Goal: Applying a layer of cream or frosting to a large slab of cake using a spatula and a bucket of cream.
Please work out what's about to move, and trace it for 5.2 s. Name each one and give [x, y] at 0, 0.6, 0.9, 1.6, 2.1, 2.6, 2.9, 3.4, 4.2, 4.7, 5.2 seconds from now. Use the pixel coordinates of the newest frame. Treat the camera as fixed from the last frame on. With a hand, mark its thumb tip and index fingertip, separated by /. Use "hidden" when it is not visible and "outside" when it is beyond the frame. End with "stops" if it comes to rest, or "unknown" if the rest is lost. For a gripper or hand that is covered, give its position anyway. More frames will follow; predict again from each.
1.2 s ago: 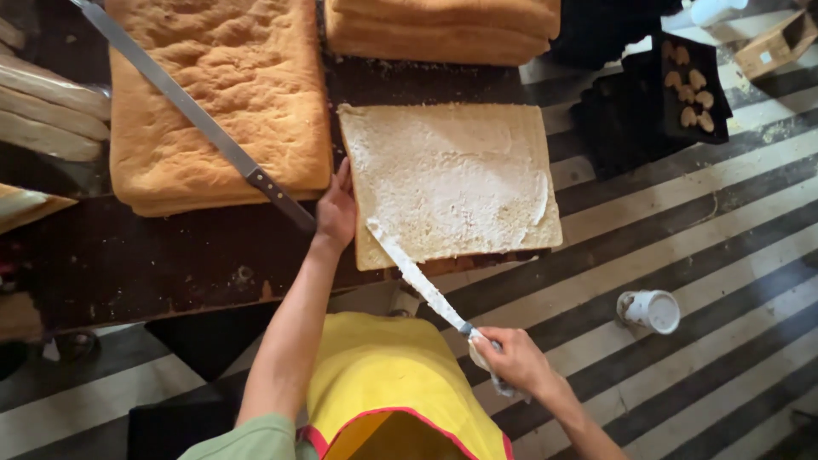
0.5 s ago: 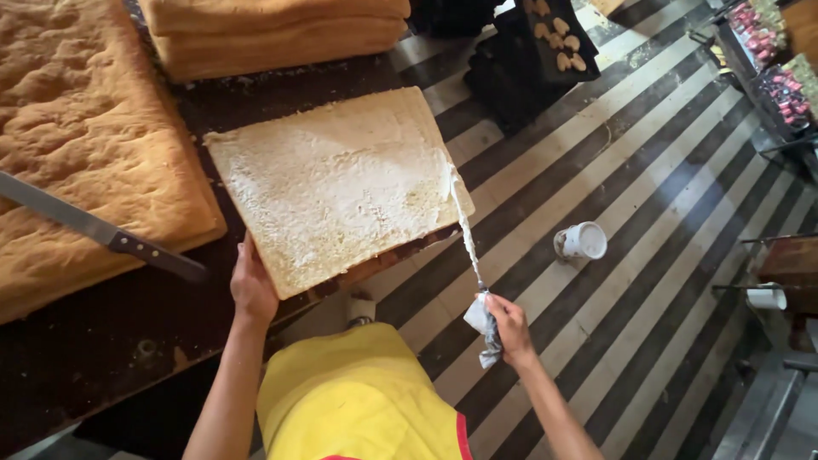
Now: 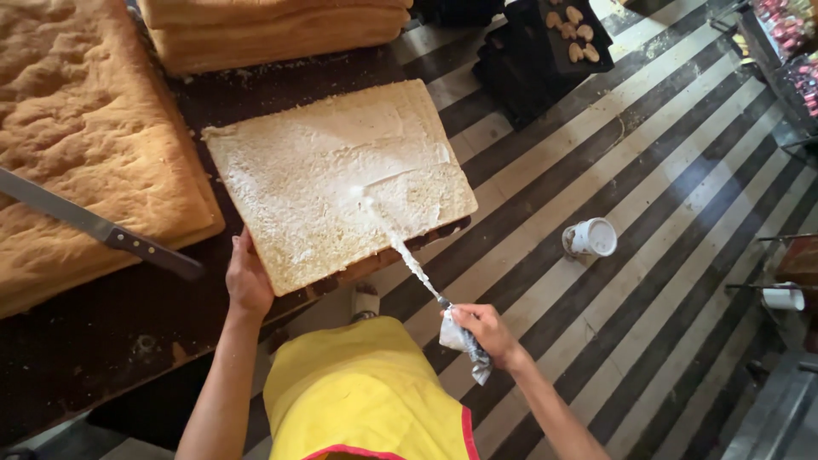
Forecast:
long icing spatula with cloth-wrapped handle: [423, 279] [366, 240] [412, 224] [471, 220] [406, 221] [446, 191] [405, 216] [403, 233] [468, 234] [360, 255] [477, 252]
right hand: [456, 312]/[445, 316] [400, 269]/[398, 279] [443, 262]/[434, 266] [494, 268]/[488, 271] [430, 244]/[430, 257] [455, 212]/[456, 223] [426, 241]/[428, 249] [432, 269]/[412, 269] [482, 275]/[471, 278] [400, 287]/[399, 292] [496, 301]/[491, 301]

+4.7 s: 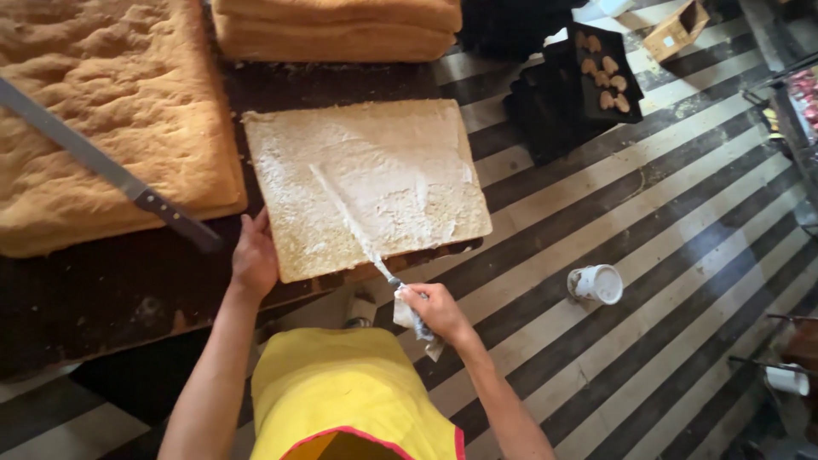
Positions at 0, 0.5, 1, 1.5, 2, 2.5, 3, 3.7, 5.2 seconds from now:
long icing spatula with cloth-wrapped handle: [373, 256] [486, 273] [493, 320] [425, 316] [471, 256] [456, 267] [413, 228] [385, 284] [395, 273]
right hand: [407, 294]/[404, 299] [497, 324]/[492, 324] [506, 373]/[508, 364] [445, 358]/[438, 361] [480, 295]/[475, 298] [469, 309]/[463, 311] [429, 260]/[428, 265] [424, 330]/[417, 324] [431, 318]/[423, 315]

